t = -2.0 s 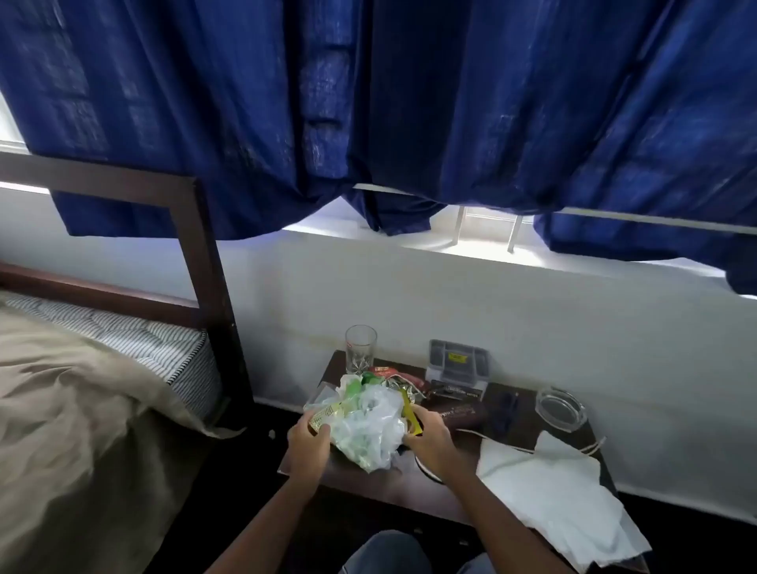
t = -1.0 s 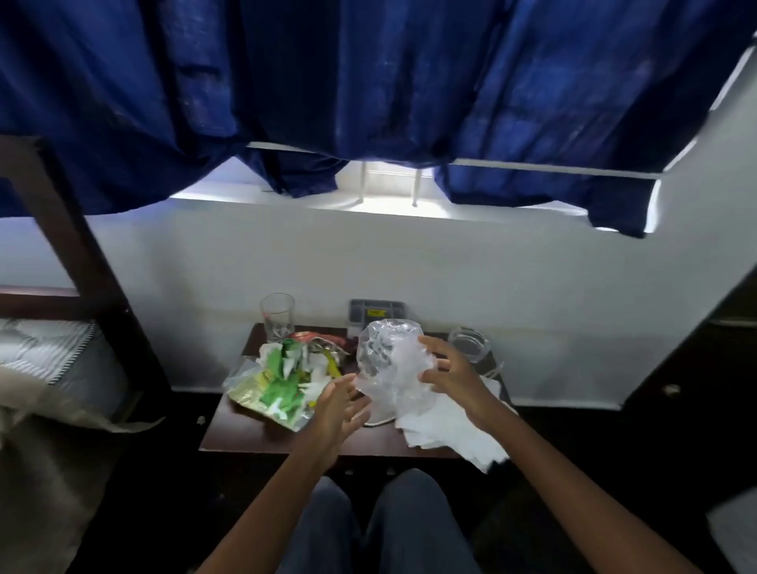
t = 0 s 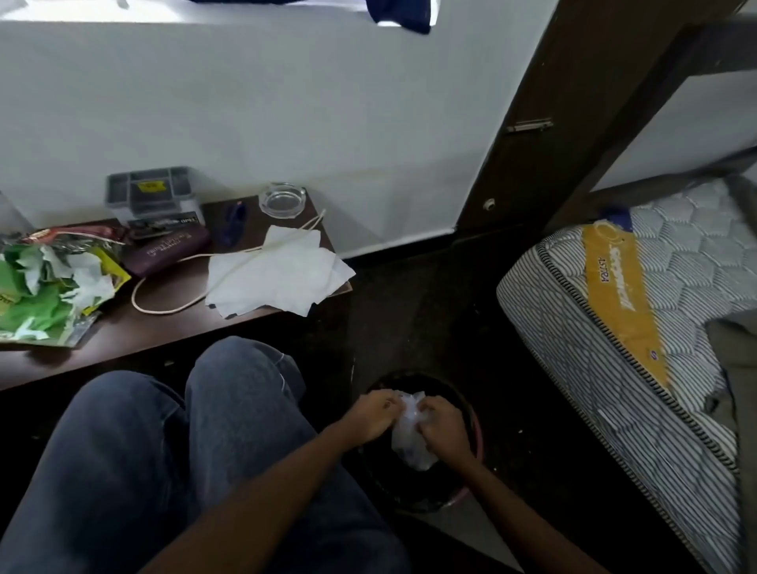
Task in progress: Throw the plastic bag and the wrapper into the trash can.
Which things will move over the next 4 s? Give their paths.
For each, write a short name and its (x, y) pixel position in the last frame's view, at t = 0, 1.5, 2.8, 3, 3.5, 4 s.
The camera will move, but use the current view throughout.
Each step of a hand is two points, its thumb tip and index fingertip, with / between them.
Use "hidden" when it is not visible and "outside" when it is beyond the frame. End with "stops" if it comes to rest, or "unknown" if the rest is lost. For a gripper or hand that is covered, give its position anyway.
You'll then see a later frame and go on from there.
red and silver foil wrapper: (73, 238) (73, 238) (73, 238) (73, 238) (59, 211) (41, 195)
left hand: (394, 408)/(405, 418) (136, 286)/(152, 278) (18, 298)/(32, 283) (28, 290)/(38, 274) (47, 295)/(61, 278) (26, 235)/outside
right hand: (420, 419)/(416, 409) (166, 278)/(154, 272) (103, 207)/(98, 207) (95, 233)/(89, 219) (94, 190)/(93, 193) (96, 186)/(85, 171)

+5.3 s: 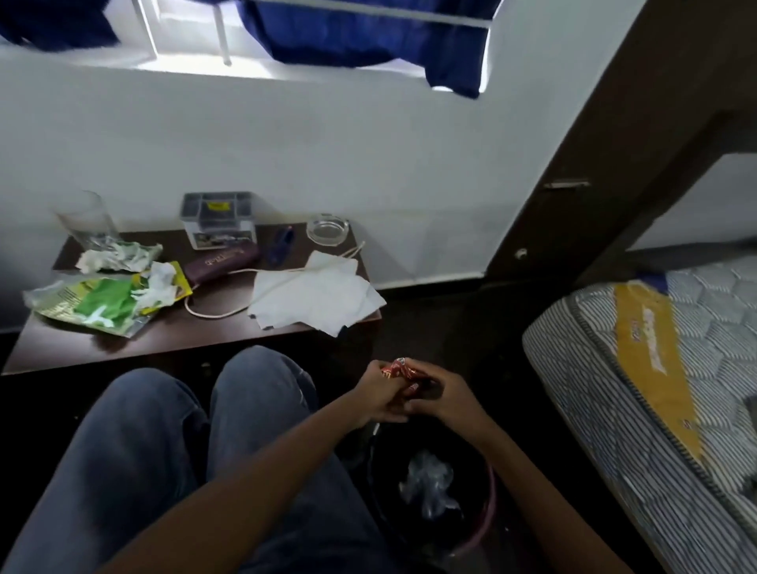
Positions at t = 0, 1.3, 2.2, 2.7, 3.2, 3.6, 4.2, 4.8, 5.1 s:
red and silver foil wrapper: (402, 374) (404, 494) stops
green and white torn paper piece: (106, 301) (106, 301) (106, 301) (106, 301) (129, 298) (69, 293) (75, 324) (237, 290) (356, 326)
ragged white and green paper scrap: (157, 286) (157, 286) (157, 286) (157, 286) (157, 286) (155, 289) (166, 280) (292, 280) (405, 338)
left hand: (410, 380)/(399, 374) (386, 392)/(390, 396) (199, 284)/(212, 283) (110, 304)/(77, 283) (94, 297)/(98, 288) (38, 301)/(38, 300) (54, 325)/(55, 326) (213, 295)/(214, 290) (344, 330)/(343, 328)
right hand: (407, 415)/(403, 366) (423, 455)/(422, 451) (248, 302)/(249, 298) (147, 314)/(140, 307) (181, 308)/(173, 302) (165, 292)/(158, 282) (180, 282)/(167, 279) (318, 273)/(313, 269) (426, 336)/(424, 332)

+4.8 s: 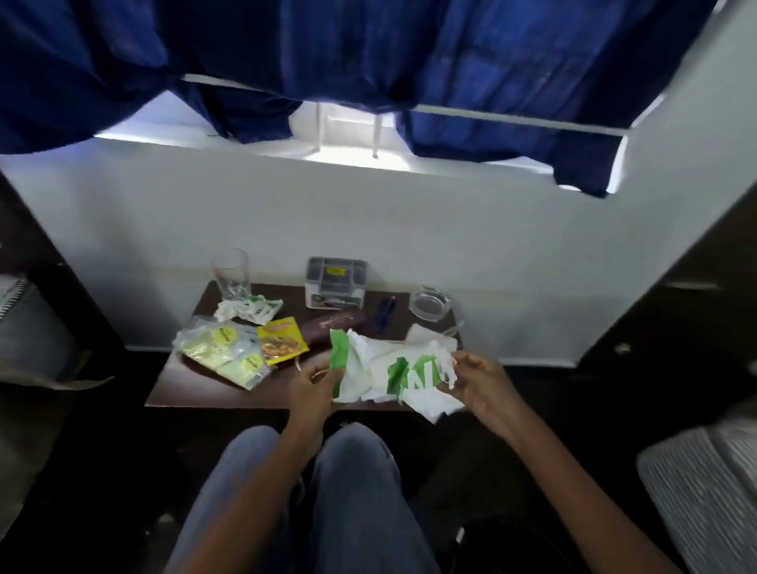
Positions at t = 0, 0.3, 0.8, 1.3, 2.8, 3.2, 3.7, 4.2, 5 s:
green and white torn paper piece: (357, 365) (472, 426) (471, 489) (477, 506) hidden hidden hidden hidden outside
ragged white and green paper scrap: (422, 372) (533, 455) outside outside hidden hidden hidden hidden hidden
crumpled white and green paper: (260, 309) (260, 309) (260, 309) (260, 309) (260, 309) (260, 309) (260, 309) (265, 296) (494, 442)
left hand: (343, 371)/(344, 365) (464, 431)/(466, 430) (463, 494)/(464, 489) (471, 504)/(471, 494) (366, 370)/(383, 363) (239, 357)/(251, 347) (218, 368)/(230, 356) (223, 362)/(236, 352) (418, 400)/(436, 396)
right hand: (446, 366)/(444, 363) (554, 456)/(555, 452) outside (531, 514)/(521, 500) (409, 387)/(402, 381) (296, 336)/(286, 335) (276, 311)/(241, 299) (276, 302)/(270, 292) (506, 453)/(503, 434)

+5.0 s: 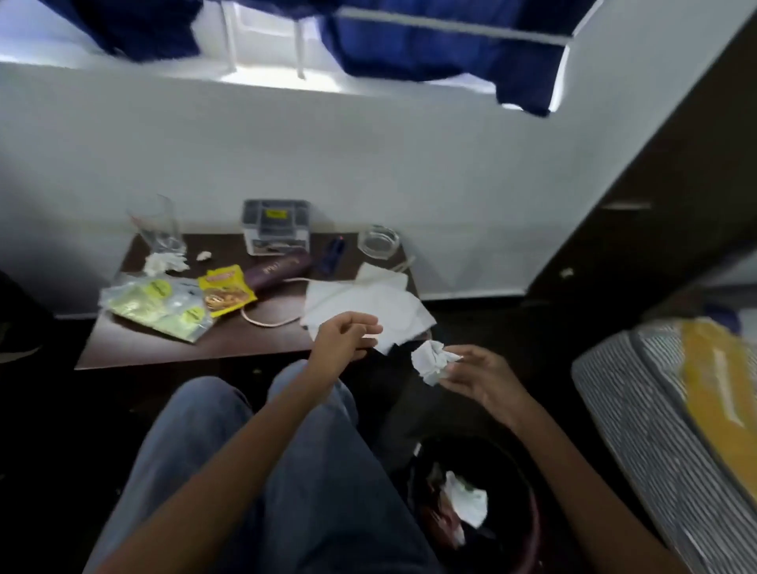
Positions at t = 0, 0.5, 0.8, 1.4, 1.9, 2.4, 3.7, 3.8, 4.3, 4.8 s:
crumpled white and green paper: (433, 361) (482, 503) stops
crumpled white tissue: (164, 263) (164, 263) (164, 263) (164, 263) (164, 263) (164, 263) (198, 279) (204, 281) (199, 263) (226, 275)
yellow Everest spice packet: (226, 290) (226, 290) (226, 290) (226, 290) (223, 285) (153, 301) (144, 329) (147, 329) (149, 332) (151, 321)
left hand: (359, 331)/(376, 325) (425, 363)/(437, 364) (360, 314)/(371, 310) (171, 321)/(185, 312) (129, 338)/(146, 328) (136, 298)/(155, 297) (136, 324)/(133, 321) (139, 324)/(136, 321) (142, 330)/(139, 327) (141, 313)/(145, 311)
right hand: (446, 371)/(444, 355) (483, 476)/(477, 464) (429, 376)/(423, 372) (252, 315)/(242, 315) (233, 326)/(219, 315) (159, 303)/(153, 303) (202, 273)/(203, 279) (209, 273)/(208, 280) (198, 253)/(203, 258) (218, 273)/(216, 271)

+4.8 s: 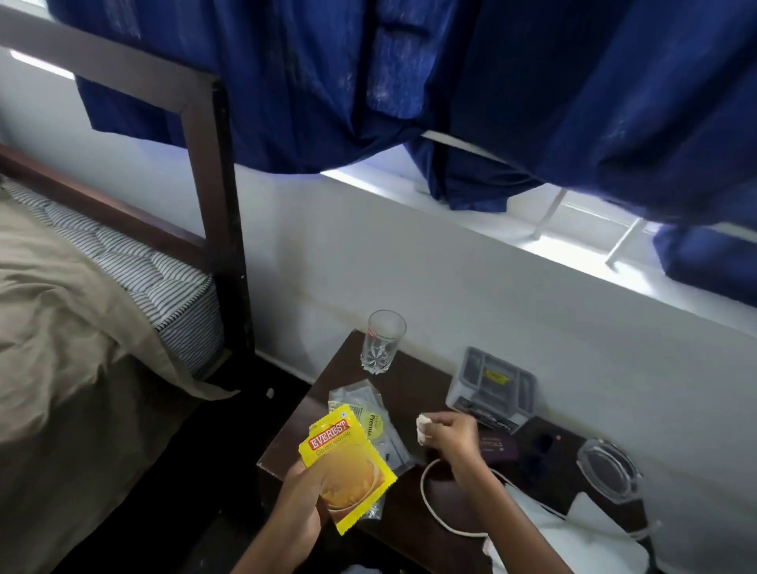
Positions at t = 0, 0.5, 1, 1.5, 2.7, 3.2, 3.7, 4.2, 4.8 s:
crumpled white tissue: (423, 430) outside outside outside outside stops
yellow Everest spice packet: (347, 467) outside outside outside outside outside stops
clear pouch with yellow-green label: (373, 428) (373, 428) (373, 428) (373, 428) (373, 428) (373, 428) (373, 428) (364, 445) (346, 443)
left hand: (344, 456)/(346, 453) (489, 570)/(500, 569) outside outside outside outside (471, 544)/(494, 545) (301, 518)/(320, 510) (286, 515)/(304, 505)
right hand: (420, 429)/(418, 422) outside outside outside outside outside outside (379, 506)/(385, 498) (378, 489)/(370, 464)

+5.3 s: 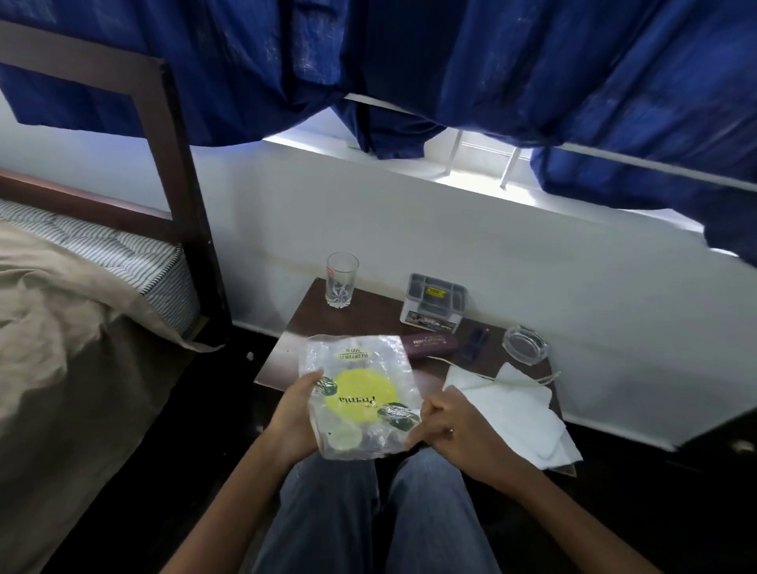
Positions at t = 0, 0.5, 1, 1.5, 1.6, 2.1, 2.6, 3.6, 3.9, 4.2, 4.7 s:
clear pouch with yellow-green label: (361, 396) (465, 417) (504, 441) (463, 415) (475, 420) (477, 426) (580, 513) outside outside outside hidden
left hand: (331, 371)/(356, 378) (420, 408)/(438, 406) (531, 472)/(522, 412) (457, 432)/(469, 412) (460, 434)/(472, 418) (494, 448)/(510, 440) (552, 488)/(564, 505) (555, 502)/(569, 507) (561, 508)/(573, 512) (572, 515)/(582, 514) (440, 379)/(453, 369)
right hand: (421, 433)/(399, 432) (523, 412)/(526, 409) (523, 433)/(536, 424) (559, 433)/(552, 409) (534, 432)/(527, 415) (485, 455)/(476, 422) (604, 538)/(592, 518) outside outside outside (470, 385)/(464, 386)

